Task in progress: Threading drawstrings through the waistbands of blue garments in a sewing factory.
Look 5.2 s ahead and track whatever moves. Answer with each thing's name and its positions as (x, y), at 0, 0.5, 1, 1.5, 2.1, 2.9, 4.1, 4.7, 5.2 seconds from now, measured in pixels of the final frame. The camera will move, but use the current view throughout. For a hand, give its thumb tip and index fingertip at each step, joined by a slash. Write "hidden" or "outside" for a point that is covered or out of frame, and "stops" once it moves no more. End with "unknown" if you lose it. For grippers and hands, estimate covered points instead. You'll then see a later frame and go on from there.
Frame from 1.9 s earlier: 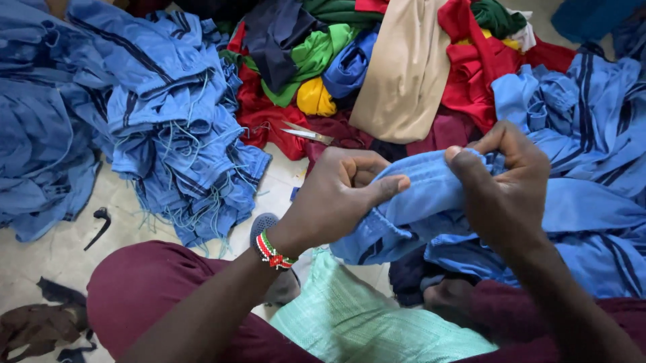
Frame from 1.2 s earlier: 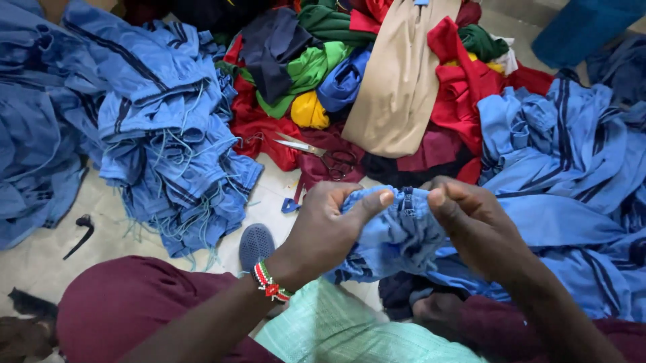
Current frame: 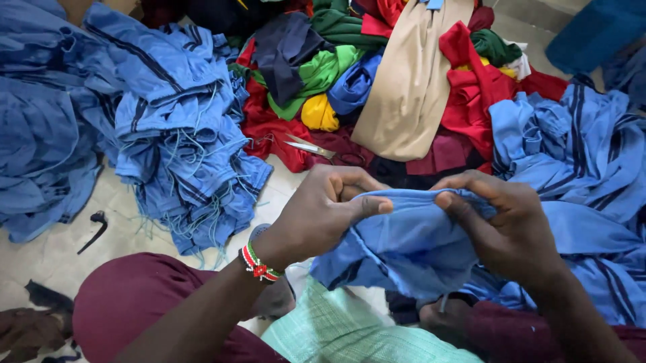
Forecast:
blue track pants with navy stripes: (409, 240) (393, 223) (396, 241) (399, 248) (402, 242) (400, 231) (393, 239) (395, 240) (388, 245)
left hand: (393, 206)/(395, 202) (346, 205)/(373, 184) (387, 212)/(397, 189) (400, 216)/(403, 220) (392, 197)/(352, 221) (401, 211)/(394, 218) (377, 208)/(394, 190) (389, 210)/(391, 208) (385, 216)/(395, 196)
right hand: (440, 198)/(432, 196) (419, 192)/(426, 190) (385, 213)/(386, 193) (416, 194)/(424, 209) (451, 185)/(457, 207) (417, 220)/(414, 199) (394, 201)/(401, 187) (393, 209)/(395, 201) (375, 216)/(384, 198)

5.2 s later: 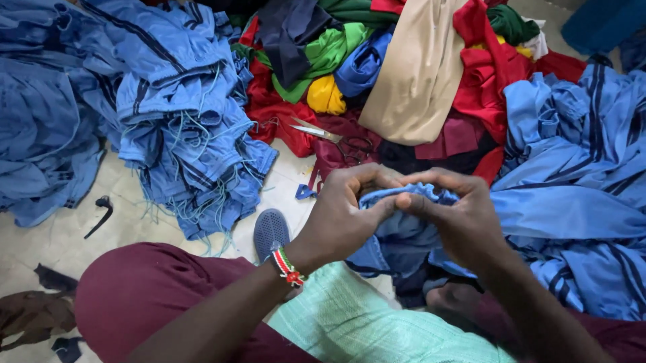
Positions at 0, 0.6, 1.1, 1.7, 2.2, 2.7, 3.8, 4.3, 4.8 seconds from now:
blue track pants with navy stripes: (404, 230) (413, 229) (415, 244) (361, 216) (391, 226) (430, 218) (418, 240) (342, 227) (389, 217)
long metal threading needle: hidden hidden hidden hidden hidden (501, 144) (454, 216) (443, 203) (425, 183)
light blue drawstring cord: (302, 226) (302, 226) (302, 226) (302, 226) hidden hidden (296, 248) (450, 175) (393, 182)
left hand: (402, 200)/(412, 180) (405, 185)/(411, 193) (425, 202)/(423, 210) (432, 153)/(436, 143) (419, 143)/(408, 178) (406, 226)/(401, 226) (429, 239)/(389, 258) (339, 190)/(328, 211) (378, 202)/(383, 169)
right hand: (390, 200)/(399, 182) (442, 185)/(450, 192) (443, 190)/(455, 204) (433, 147)/(422, 159) (423, 142)/(387, 126) (505, 134)/(476, 134) (506, 166)/(503, 151) (588, 172)/(592, 163) (402, 219)/(440, 209)

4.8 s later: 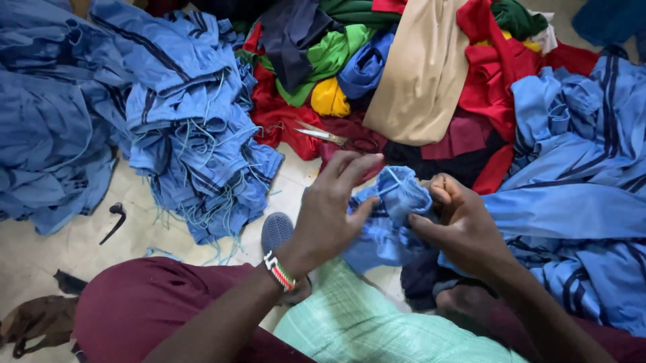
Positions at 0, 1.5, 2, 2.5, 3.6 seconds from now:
blue track pants with navy stripes: (392, 217) (393, 245) (397, 232) (387, 217) (387, 217)
metal scissors: (333, 138) (333, 138) (333, 138) (333, 138) (378, 244)
light blue drawstring cord: (394, 182) (314, 243) (296, 238) (349, 197) (334, 197)
left hand: (379, 202)/(383, 169) (329, 171)/(330, 174) (375, 192)/(374, 201) (346, 211)/(343, 221) (313, 217)/(317, 222)

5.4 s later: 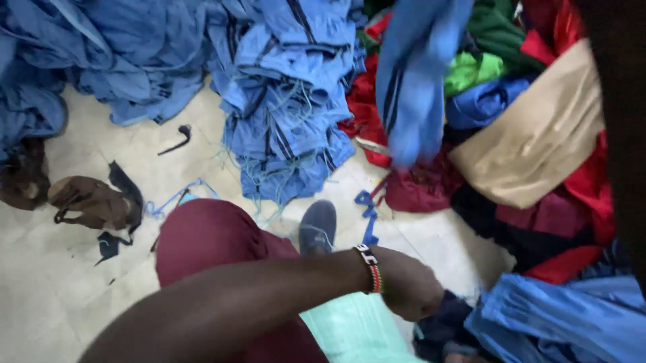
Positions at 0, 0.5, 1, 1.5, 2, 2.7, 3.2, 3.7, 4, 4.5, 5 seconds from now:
long metal threading needle: hidden hidden (601, 252) outside outside (621, 333) (622, 281) outside outside outside outside
light blue drawstring cord: (318, 234) (461, 242) (553, 234) outside outside (640, 306) (631, 307) outside outside outside outside
left hand: (420, 308)/(412, 308) (434, 230)/(426, 237) (619, 217)/(611, 224) outside outside/(644, 257) (629, 351)/(620, 340) (635, 289)/(633, 278) outside outside outside outside

